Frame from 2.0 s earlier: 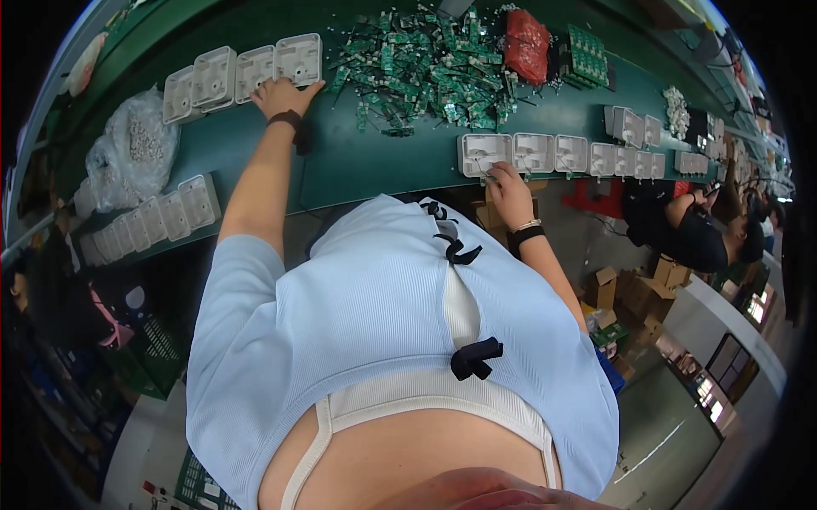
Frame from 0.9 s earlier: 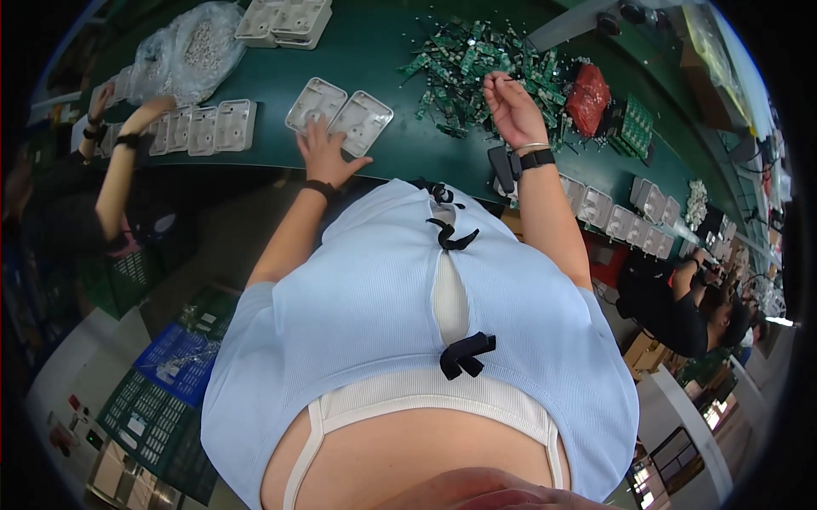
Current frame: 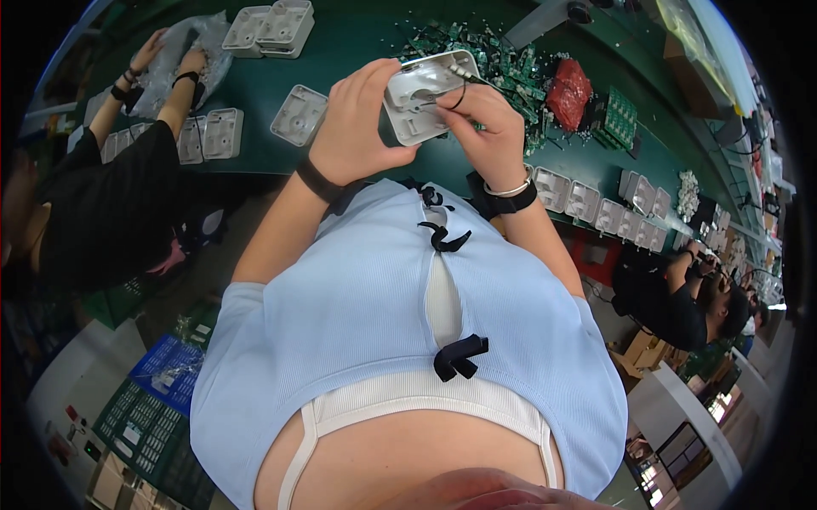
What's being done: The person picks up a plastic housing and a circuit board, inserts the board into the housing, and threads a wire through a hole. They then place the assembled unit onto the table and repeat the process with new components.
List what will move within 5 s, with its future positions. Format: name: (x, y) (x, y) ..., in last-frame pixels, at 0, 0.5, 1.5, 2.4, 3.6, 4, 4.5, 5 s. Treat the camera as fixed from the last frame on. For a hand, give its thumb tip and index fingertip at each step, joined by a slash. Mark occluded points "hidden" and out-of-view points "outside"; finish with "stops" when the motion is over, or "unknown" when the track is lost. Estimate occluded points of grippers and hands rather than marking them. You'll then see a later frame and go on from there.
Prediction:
white plastic housing: (431, 96) (416, 98) (370, 96) (361, 88) (356, 92) (396, 108) (446, 153) (456, 161)
green circuit board with wire: (503, 89) (466, 83) (393, 77) (358, 107) (359, 131) (387, 143) (437, 179) hidden
left hand: (412, 140)/(402, 69) (408, 140)/(402, 69) (388, 139)/(380, 65) (379, 140)/(374, 59) (378, 140)/(362, 68) (389, 150)/(391, 82) (363, 143)/(355, 104) (323, 131)/(321, 118)
right hand: (447, 112)/(446, 102) (424, 119)/(424, 107) (431, 89)/(436, 85) (412, 127)/(398, 102) (404, 140)/(403, 126) (408, 149)/(408, 137) (442, 181)/(444, 179) (456, 191)/(454, 184)

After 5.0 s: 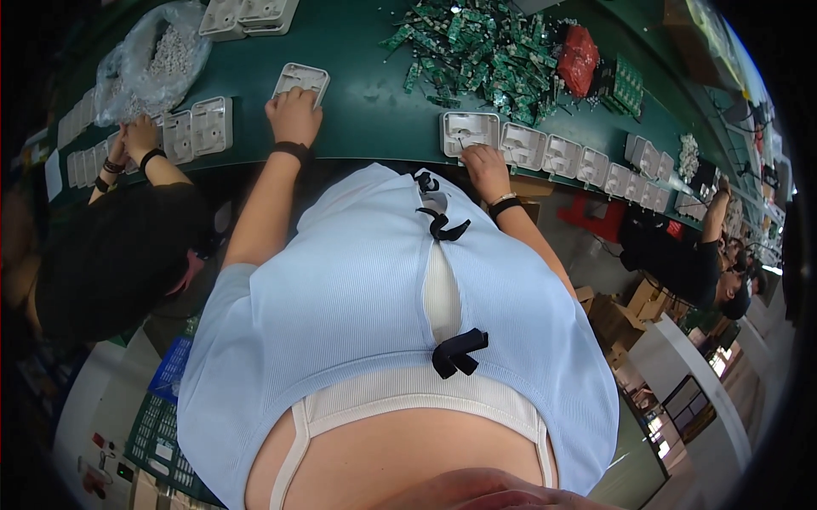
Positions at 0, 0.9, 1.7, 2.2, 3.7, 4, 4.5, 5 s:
white plastic housing: (300, 88) (335, 106) (330, 92) (344, 75) (334, 80) (334, 77) (349, 82) (380, 110)
green circuit board with wire: hidden (418, 79) (455, 25) (392, 22) (357, 96) (357, 124) (359, 130) (380, 142)
left hand: (316, 110)/(312, 96) (334, 137)/(315, 98) (335, 133)/(294, 78) (353, 120)/(303, 49) (334, 129)/(286, 58) (334, 129)/(282, 58) (342, 136)/(302, 60) (355, 146)/(349, 85)
right hand: (464, 161)/(462, 153) (420, 79)/(425, 81) (470, 30)/(461, 26) (374, 79)/(370, 71) (386, 107)/(358, 98) (377, 129)/(355, 120) (370, 124)/(359, 109) (384, 139)/(383, 135)

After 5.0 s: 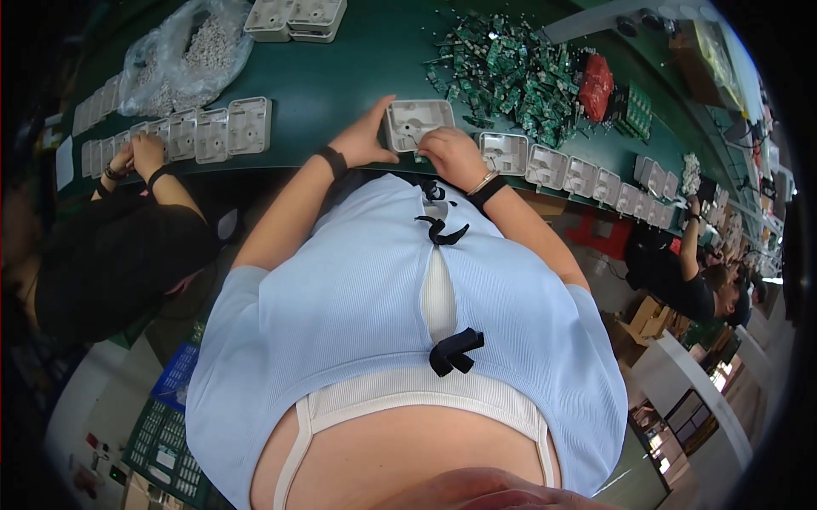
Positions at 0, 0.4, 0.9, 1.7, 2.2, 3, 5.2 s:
white plastic housing: (420, 125) (447, 144) stops
white plastic housing: (315, 11) (315, 11) (318, 2) (344, 43) (377, 123) (395, 105) (358, 111)
white plastic housing: (269, 14) (269, 14) (270, 9) (294, 40) (334, 104) (317, 106) (317, 106)
green circuit board with wire: (420, 156) hidden hidden (453, 172) (453, 172) (453, 172) hidden
green circuit board with wire: hidden hidden hidden hidden (465, 80) (514, 68) (431, 79)
left hand: (393, 158)/(390, 98) (364, 93)/(350, 67) (339, 34)/(301, 16) (349, 87)/(320, 67) (375, 166)/(357, 144) (380, 153)/(370, 108) (372, 149)/(352, 74)
right hand: (424, 153)/(423, 149) (441, 169)/(442, 167) (450, 173)/(449, 166) (482, 139)/(484, 129) (457, 86)/(464, 76) (511, 73)/(506, 67) (425, 90)/(421, 73)

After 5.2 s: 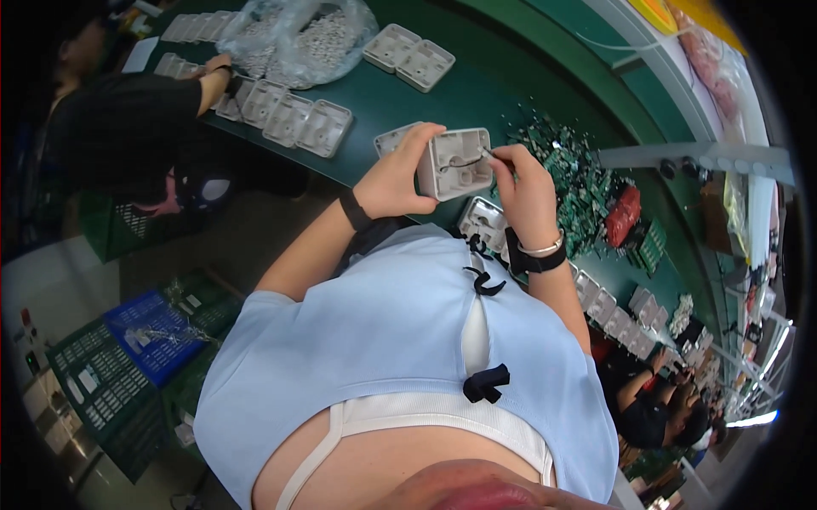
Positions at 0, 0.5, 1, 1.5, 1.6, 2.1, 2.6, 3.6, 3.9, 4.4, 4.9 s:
white plastic housing: (457, 163) (454, 163) (449, 157) (443, 149) (443, 150) (436, 154) (438, 175) (445, 196) stops
white plastic housing: (394, 142) (394, 142) (394, 142) (394, 142) (394, 142) (394, 142) (394, 142) (403, 142) (403, 144) (396, 152) (398, 159)
green circuit board with wire: (502, 162) (463, 182) (460, 188) (453, 186) (454, 189) (440, 200) (434, 212) hidden hidden (434, 218) (434, 218)
left hand: (430, 199)/(444, 129) (432, 206)/(434, 134) (425, 200)/(429, 127) (425, 195)/(422, 123) (424, 194)/(423, 122) (417, 197)/(422, 126) (415, 208)/(424, 145) (394, 170)/(378, 121) (390, 172)/(370, 122) (378, 184)/(366, 129) (373, 188)/(367, 136)
right hand: (494, 169)/(496, 154) (465, 192)/(454, 170) (463, 196)/(454, 181) (451, 196)/(450, 183) (451, 193)/(452, 183) (440, 198)/(443, 184) (433, 212)/(438, 205) (420, 214)/(429, 212) (418, 214)/(427, 211) (507, 188)/(510, 179) (531, 177)/(529, 176)

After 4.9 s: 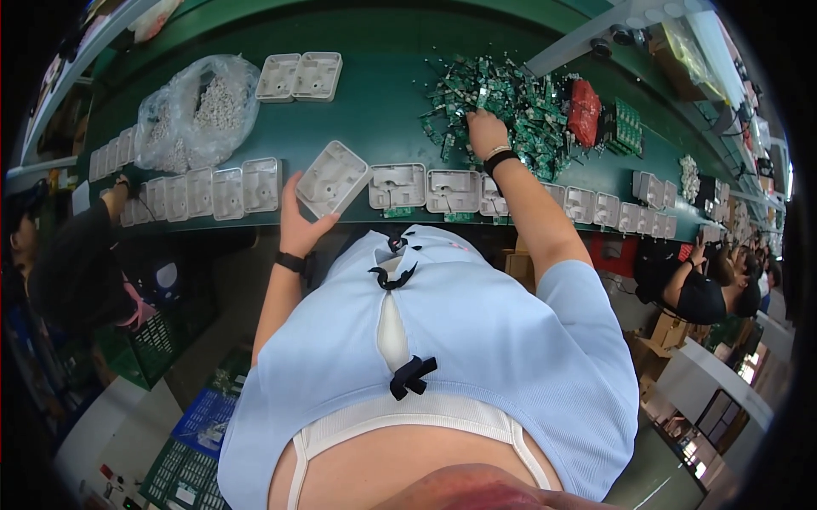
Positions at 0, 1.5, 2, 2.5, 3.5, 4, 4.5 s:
white plastic housing: (333, 180) (399, 154) (426, 157) (453, 154) (463, 162) (452, 162) (494, 160)
green circuit board with wire: (480, 106) (531, 97) (471, 133) (486, 134) (478, 200) (464, 208) hidden
left hand: (329, 214)/(298, 172) (390, 192)/(344, 120) (406, 191)/(369, 112) (429, 188)/(399, 112) (427, 187)/(415, 117) (426, 197)/(405, 121) (456, 195)/(445, 121)
right hand: (474, 123)/(473, 123) (465, 129)/(460, 121) (423, 162)/(421, 152) (434, 163)/(433, 156) (472, 190)/(470, 181) (459, 207)/(461, 200) (472, 197)/(470, 186)

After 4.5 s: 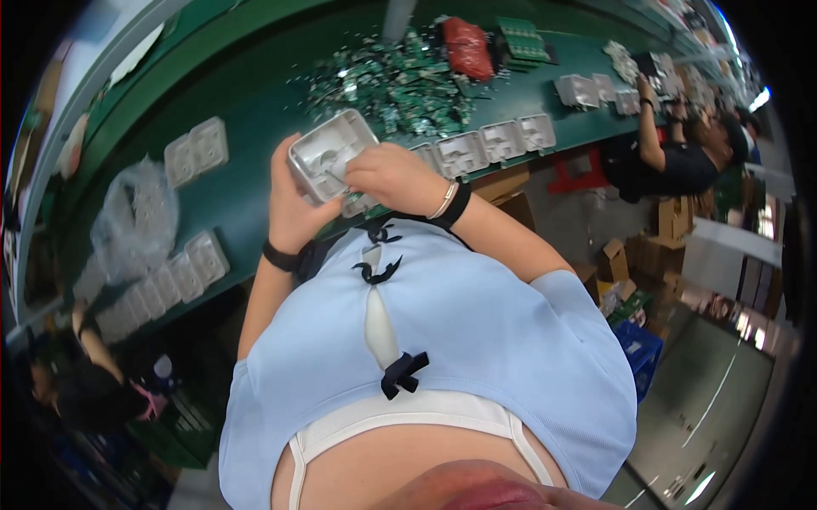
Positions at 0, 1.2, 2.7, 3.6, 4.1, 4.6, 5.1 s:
white plastic housing: (420, 162) (420, 162) (420, 162) (420, 162) (420, 162) (454, 159) (485, 151)
white plastic housing: hidden (350, 191) (335, 202) (342, 195) (365, 189) (369, 183) (400, 170)
white plastic housing: (334, 154) (584, 137) (609, 112) stops
white plastic housing: (460, 154) (460, 154) (460, 154) (460, 154) (460, 154) (496, 149) (522, 144)
white plastic housing: (502, 142) (502, 142) (499, 142) (533, 138) (531, 139) (529, 135) (550, 134)
white plastic housing: (536, 133) (536, 133) (535, 131) (565, 135) (559, 128) (561, 125) (577, 126)
green circuit board with wire: hidden (396, 206) (396, 206) (396, 206) (396, 206) (430, 197) (461, 189)
left hand: (342, 197)/(302, 137) (364, 205)/(349, 183) (331, 219)/(305, 217) (360, 195)/(345, 201) (385, 190)/(369, 191) (396, 185)/(377, 186) (422, 165)/(416, 175)
right hand: (362, 191)/(353, 182) (588, 155)/(583, 150) (507, 146)/(513, 146) (541, 146)/(544, 150) (536, 140)/(542, 142) (499, 157)/(537, 130) (521, 154)/(554, 130)

